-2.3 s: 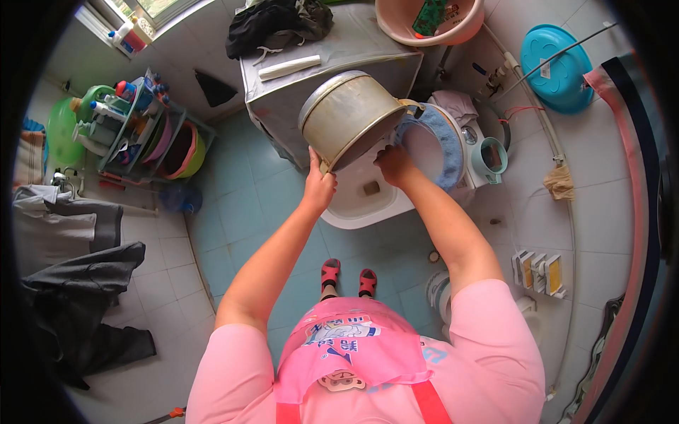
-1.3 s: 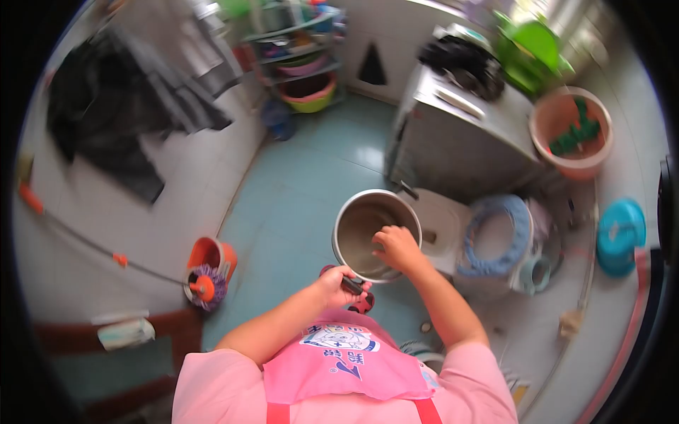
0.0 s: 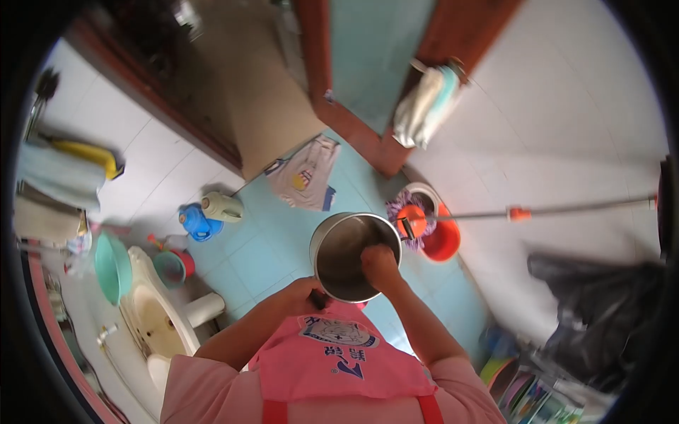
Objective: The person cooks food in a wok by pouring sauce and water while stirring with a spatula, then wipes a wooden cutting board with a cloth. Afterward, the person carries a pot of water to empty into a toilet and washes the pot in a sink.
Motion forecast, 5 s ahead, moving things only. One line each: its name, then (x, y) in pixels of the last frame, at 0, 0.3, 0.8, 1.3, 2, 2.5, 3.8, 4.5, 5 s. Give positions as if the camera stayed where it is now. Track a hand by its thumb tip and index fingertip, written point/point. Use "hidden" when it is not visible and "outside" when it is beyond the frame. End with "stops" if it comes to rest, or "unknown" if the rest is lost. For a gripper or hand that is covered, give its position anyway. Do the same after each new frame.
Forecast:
metal pot with black handles: (355, 257) (280, 184) (236, 84) (219, 33) outside outside outside outside outside
left hand: (324, 287)/(330, 288) (259, 224)/(268, 225) (220, 111)/(229, 112) (212, 45)/(219, 45) (196, 6)/(201, 5) outside outside outside outside
right hand: (367, 263)/(363, 262) (290, 196)/(283, 186) (239, 76)/(235, 66) (215, 30)/(210, 28) outside outside outside outside outside

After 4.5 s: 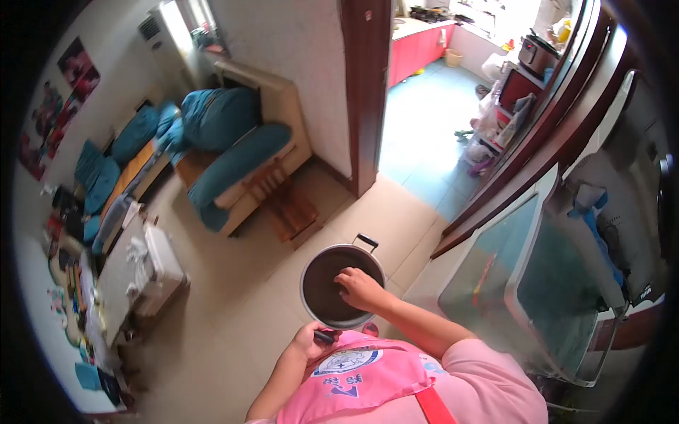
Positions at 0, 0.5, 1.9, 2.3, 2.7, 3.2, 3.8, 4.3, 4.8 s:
metal pot with black handles: (342, 286) (394, 167) (466, 69) (461, 53) (467, 41) (479, 37) (484, 27) (494, 26) (508, 24)
left hand: (326, 323)/(338, 325) (363, 181)/(370, 191) (455, 70)/(458, 75) (452, 54)/(457, 58) (457, 38)/(460, 42) (468, 34)/(471, 37) (474, 25)/(476, 27) (484, 22)/(485, 24) (496, 19)/(497, 21)
right hand: (344, 292)/(339, 280) (395, 169)/(396, 160) (472, 62)/(474, 58) (465, 45)/(466, 43) (471, 36)/(472, 34) (480, 30)/(481, 30) (483, 20)/(485, 20) (508, 15)/(509, 15) (551, 30)/(554, 30)

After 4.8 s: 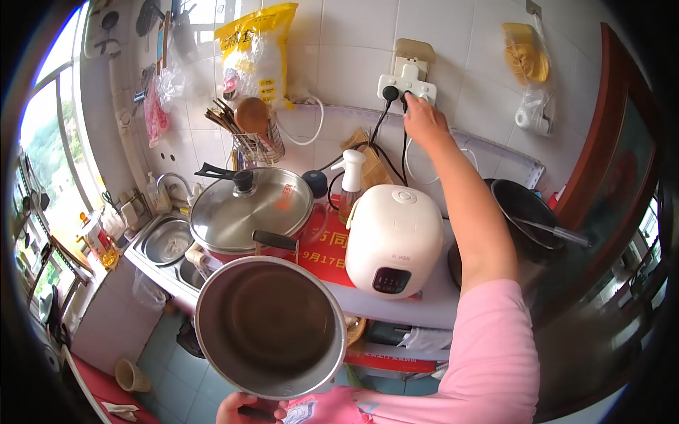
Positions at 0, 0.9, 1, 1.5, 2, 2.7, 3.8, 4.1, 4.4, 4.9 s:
metal pot with black handles: (271, 326) (284, 308) (279, 311) (212, 361) (129, 407) (93, 333) (153, 225) (162, 230) stops
white dishcloth: (173, 245) (173, 245) (173, 245) (173, 245) (173, 245) (173, 245) (168, 249) (170, 247) (152, 231) (153, 234)
left hand: (248, 393)/(272, 392) (267, 375)/(293, 374) (267, 384)/(293, 374) (214, 421)/(233, 414) outside (96, 357)/(101, 354) (141, 241)/(145, 237) (149, 244)/(152, 238) (152, 245)/(156, 241) (152, 246)/(156, 242)
right hand: (411, 113)/(409, 99) (421, 98)/(412, 87) (412, 92)/(409, 86) (316, 104)/(314, 95) unknown

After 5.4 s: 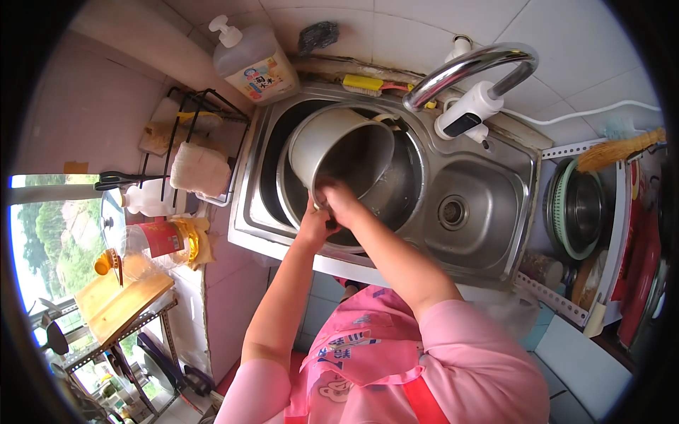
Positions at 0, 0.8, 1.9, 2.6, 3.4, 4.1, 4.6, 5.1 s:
metal pot with black handles: (341, 157) (339, 161) (339, 160) (340, 161) (339, 163) (339, 167) (344, 160) (347, 172)
white dishcloth: (321, 195) hidden (341, 164) (344, 171) (341, 191) (344, 182) (333, 183) (338, 143)
left hand: (330, 215)/(325, 191) (330, 220)/(326, 196) (321, 218)/(311, 188) (323, 217)/(305, 190) (307, 210)/(296, 185) (301, 189)/(290, 177) (311, 191)/(287, 169) (319, 209)/(312, 187)
right hand: (317, 187)/(309, 182) (340, 171)/(342, 155) (347, 158)/(348, 155) (342, 166)/(344, 150) (340, 212)/(333, 201) (348, 205)/(339, 194) (320, 203)/(316, 197) (334, 139)/(337, 133)

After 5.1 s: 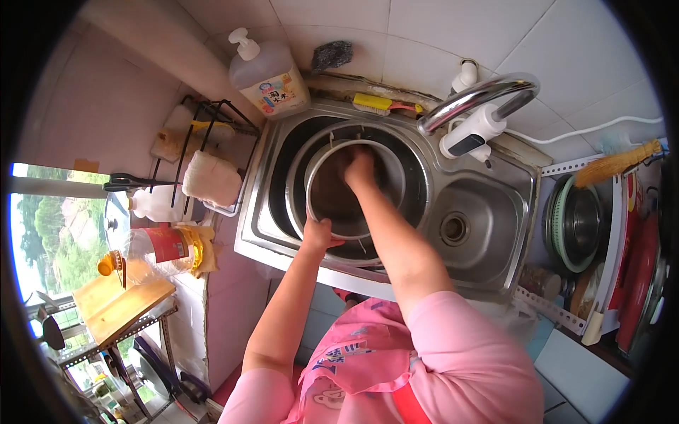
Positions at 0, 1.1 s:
white dishcloth: (346, 159) (325, 190)
left hand: (327, 223)/(321, 201) (329, 215)/(309, 190)
right hand: (343, 155)/(345, 150) (319, 186)/(317, 181)

